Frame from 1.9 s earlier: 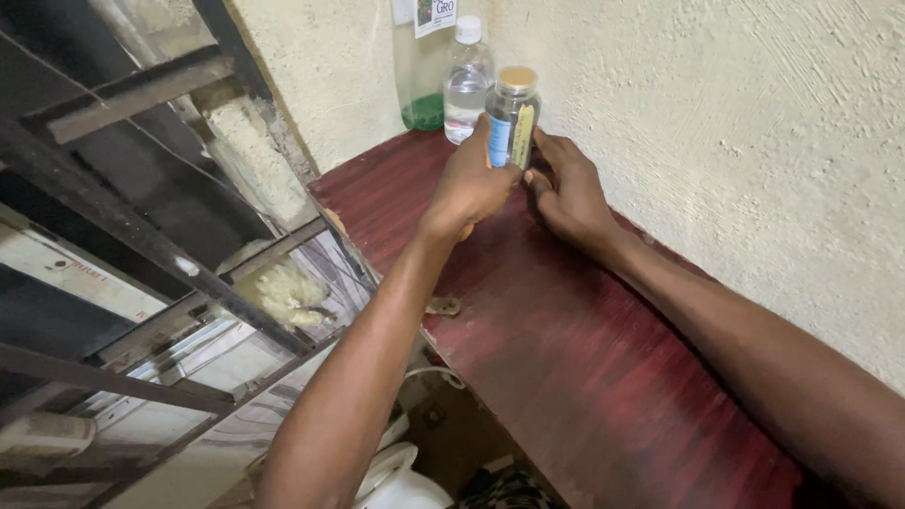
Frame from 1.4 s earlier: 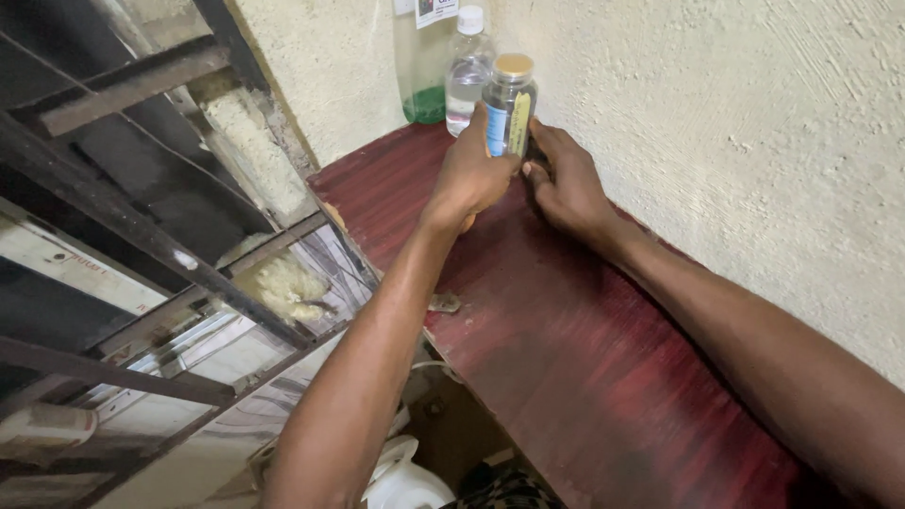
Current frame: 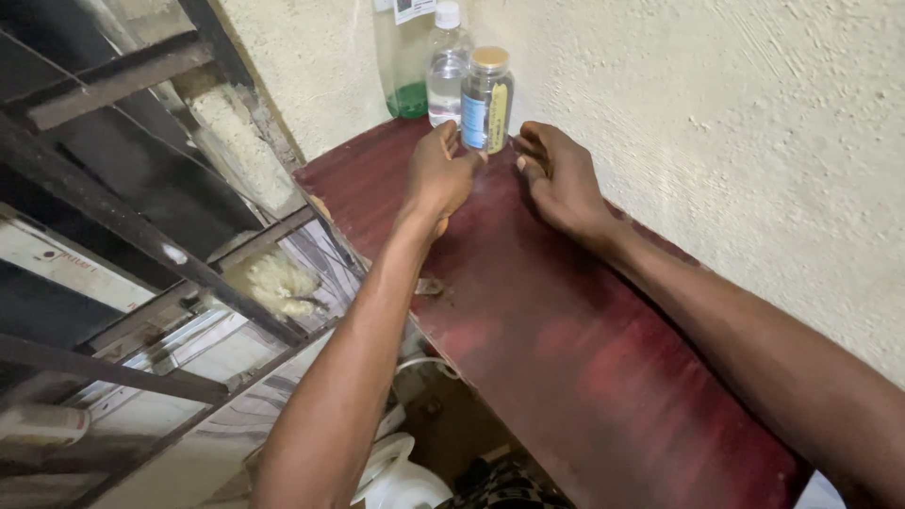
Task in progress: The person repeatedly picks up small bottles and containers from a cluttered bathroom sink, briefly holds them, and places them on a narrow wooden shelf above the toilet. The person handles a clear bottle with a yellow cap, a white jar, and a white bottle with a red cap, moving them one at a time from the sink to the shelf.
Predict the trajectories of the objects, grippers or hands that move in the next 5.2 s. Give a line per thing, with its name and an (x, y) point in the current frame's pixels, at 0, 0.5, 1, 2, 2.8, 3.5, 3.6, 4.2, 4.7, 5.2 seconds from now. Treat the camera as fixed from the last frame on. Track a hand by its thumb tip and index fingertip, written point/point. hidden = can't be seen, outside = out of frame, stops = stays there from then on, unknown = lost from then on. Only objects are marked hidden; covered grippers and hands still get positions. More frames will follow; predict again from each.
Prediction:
left hand: (484, 155)/(467, 120) (489, 178)/(483, 147) (615, 285)/(624, 277) (650, 356)/(650, 328) (594, 371)/(632, 319) (666, 362)/(682, 305) (673, 374)/(685, 311) (742, 501)/(783, 463) outside outside
right hand: (526, 158)/(524, 126) (557, 177)/(540, 162) (713, 316)/(678, 271) (833, 350)/(739, 319) (874, 395)/(746, 341) (903, 437)/(777, 398) outside/(790, 411) outside outside outside

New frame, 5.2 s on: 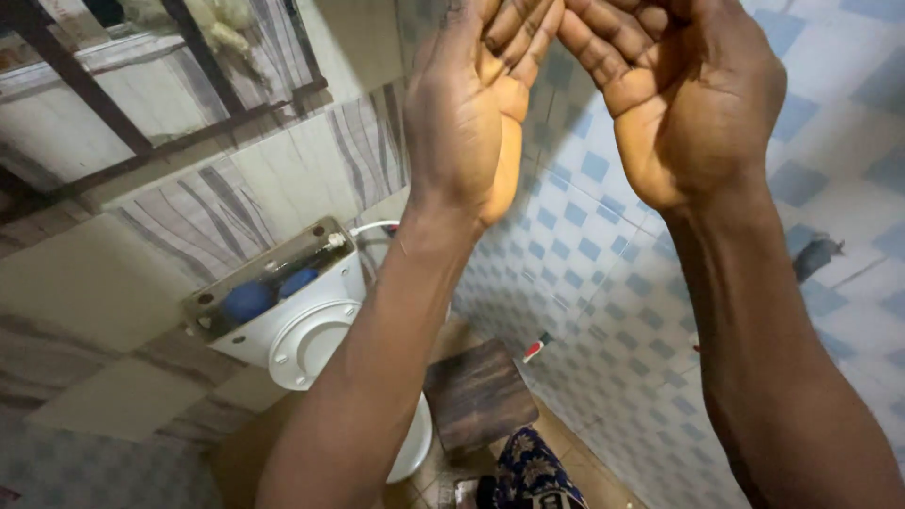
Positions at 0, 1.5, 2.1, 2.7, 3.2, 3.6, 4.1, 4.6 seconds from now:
left hand: outside outside/(817, 468) outside outside outside outside outside outside
right hand: outside/(647, 15) outside outside outside outside outside outside outside

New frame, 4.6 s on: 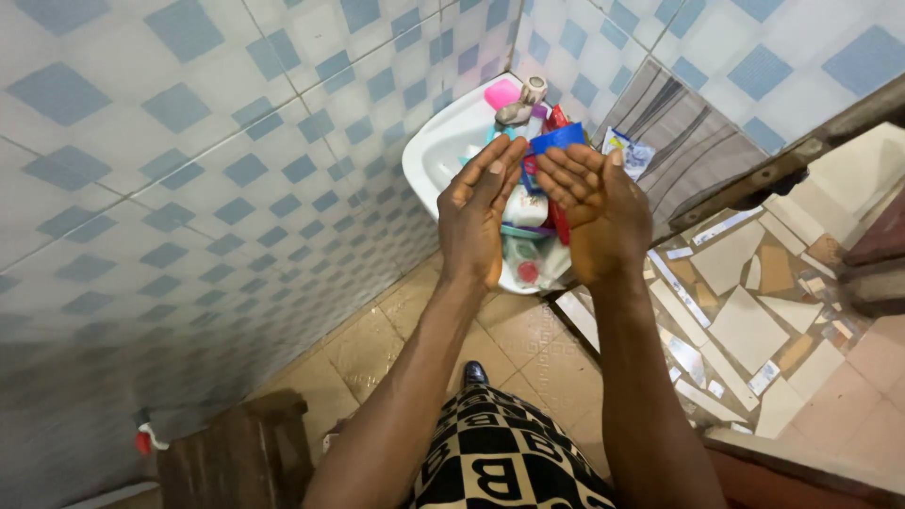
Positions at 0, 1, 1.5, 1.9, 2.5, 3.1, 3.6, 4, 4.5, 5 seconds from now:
white Familia jar: (525, 208) (525, 208) (525, 208) (525, 208) (525, 208) (494, 196) (502, 169) (515, 145) (498, 137) (492, 129)
left hand: (495, 162)/(505, 140) (483, 157)/(487, 148) (474, 162)/(479, 158) (479, 173)/(489, 179) (470, 172)/(479, 178) (472, 162)/(476, 170) (470, 138)/(486, 141) (482, 120)/(490, 114) (457, 120)/(465, 111) (437, 119)/(450, 107)
right hand: (625, 153)/(570, 148) (613, 155)/(572, 155) (576, 168)/(551, 173) (558, 179)/(537, 186) (540, 177)/(521, 189) (521, 177)/(511, 184) (539, 157)/(525, 160) (544, 142)/(544, 136) (526, 136)/(523, 128) (518, 130)/(512, 115)

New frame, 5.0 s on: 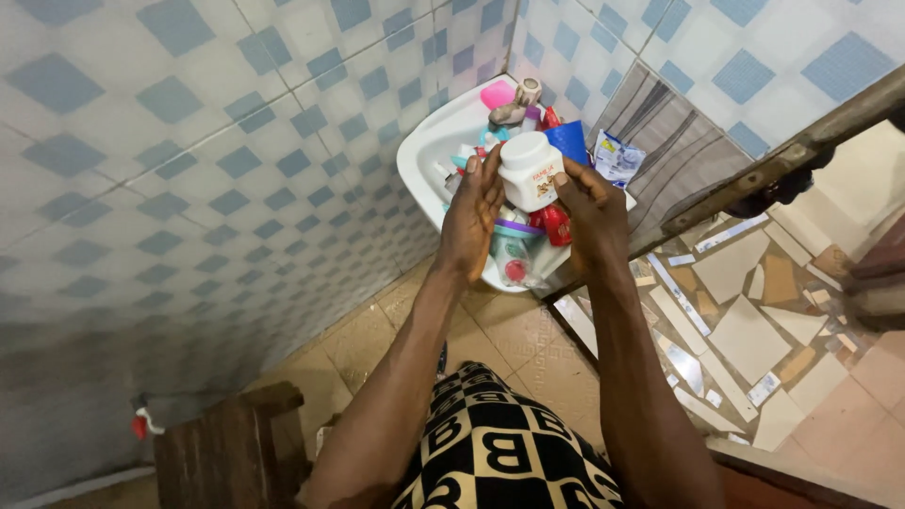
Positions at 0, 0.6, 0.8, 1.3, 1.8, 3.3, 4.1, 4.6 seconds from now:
white Familia jar: (532, 171) (556, 157) (551, 164) (515, 182) (425, 205) (101, 370) outside outside
left hand: (468, 163)/(488, 145) (492, 152)/(526, 123) (473, 160)/(516, 137) (430, 191)/(475, 158) (340, 243)/(367, 198) outside outside outside
right hand: (559, 178)/(555, 158) (585, 170)/(586, 137) (580, 174)/(579, 144) (538, 192)/(535, 163) (437, 218)/(433, 189) (71, 406)/(47, 375) outside outside

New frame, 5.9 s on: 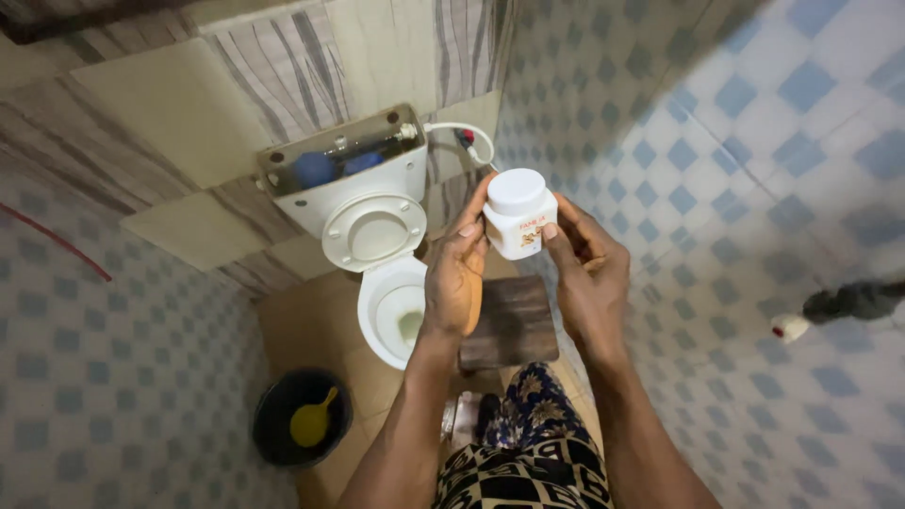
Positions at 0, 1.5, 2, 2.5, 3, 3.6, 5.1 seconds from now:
white Familia jar: (519, 213) outside outside outside outside outside outside
left hand: (469, 226)/(488, 180) outside outside outside outside outside outside
right hand: (546, 226)/(553, 194) outside outside outside outside outside outside

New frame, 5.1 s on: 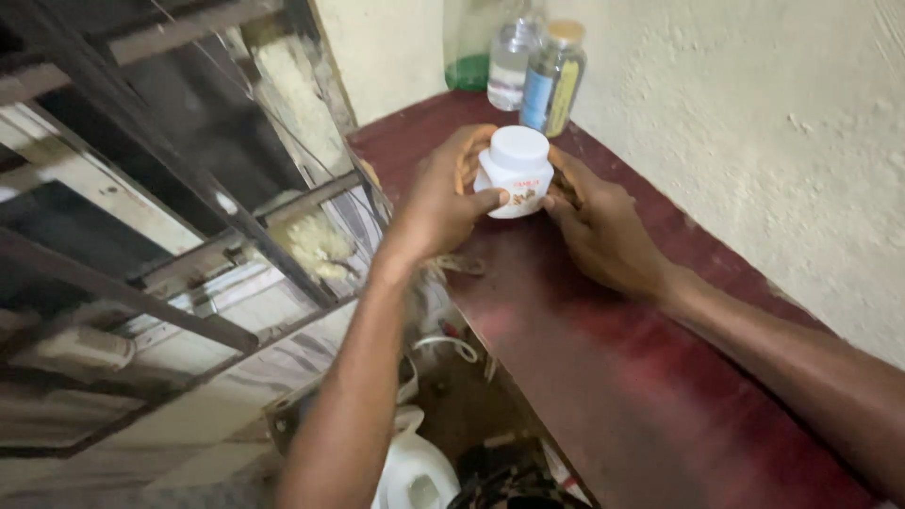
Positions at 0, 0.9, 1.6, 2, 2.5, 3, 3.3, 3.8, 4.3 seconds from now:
white Familia jar: (515, 173) (465, 116) (459, 106) (455, 98) (448, 91) (449, 88) (448, 88) (443, 82) (444, 81)
left hand: (513, 196)/(507, 128) (463, 143)/(434, 113) (476, 148)/(438, 107) (478, 141)/(433, 99) (475, 145)/(434, 102) (477, 145)/(437, 107) (474, 144)/(438, 105) (472, 137)/(437, 102) (477, 128)/(431, 101)
right hand: (546, 199)/(538, 144) (491, 134)/(501, 103) (497, 124)/(493, 106) (497, 121)/(491, 88) (487, 127)/(479, 92) (488, 129)/(479, 93) (489, 127)/(478, 94) (484, 124)/(470, 96) (487, 124)/(469, 96)

